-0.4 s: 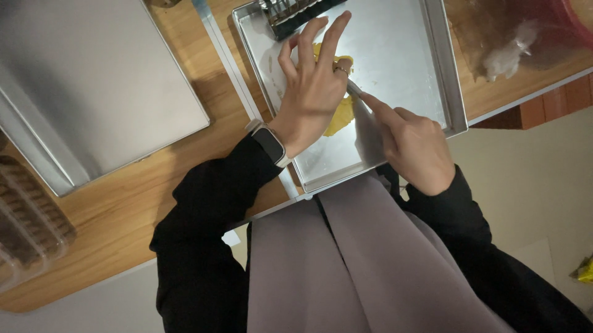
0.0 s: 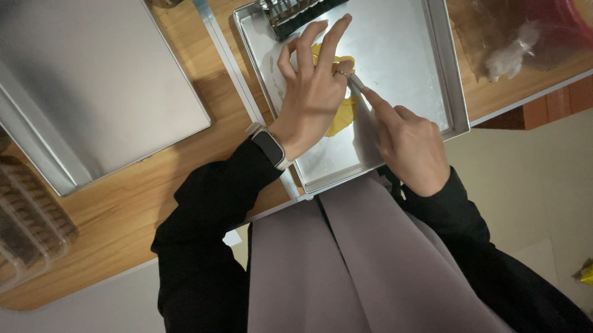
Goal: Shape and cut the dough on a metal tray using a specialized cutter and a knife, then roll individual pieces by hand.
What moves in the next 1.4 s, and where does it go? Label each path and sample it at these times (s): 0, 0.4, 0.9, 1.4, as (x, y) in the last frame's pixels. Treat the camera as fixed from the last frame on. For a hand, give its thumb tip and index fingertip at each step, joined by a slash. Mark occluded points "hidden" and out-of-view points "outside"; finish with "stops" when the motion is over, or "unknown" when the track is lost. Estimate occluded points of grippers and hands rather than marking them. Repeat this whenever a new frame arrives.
small metal knife: (359, 86) (357, 84) (377, 59) (338, 77)
small cut piece of yellow dough: hidden hidden (326, 59) (308, 130)
left hand: (339, 65)/(349, 36) (334, 64)/(347, 21) (321, 64)/(325, 50) (289, 110)/(308, 126)
right hand: (387, 120)/(368, 89) (387, 117)/(369, 87) (394, 96)/(388, 60) (341, 129)/(307, 103)

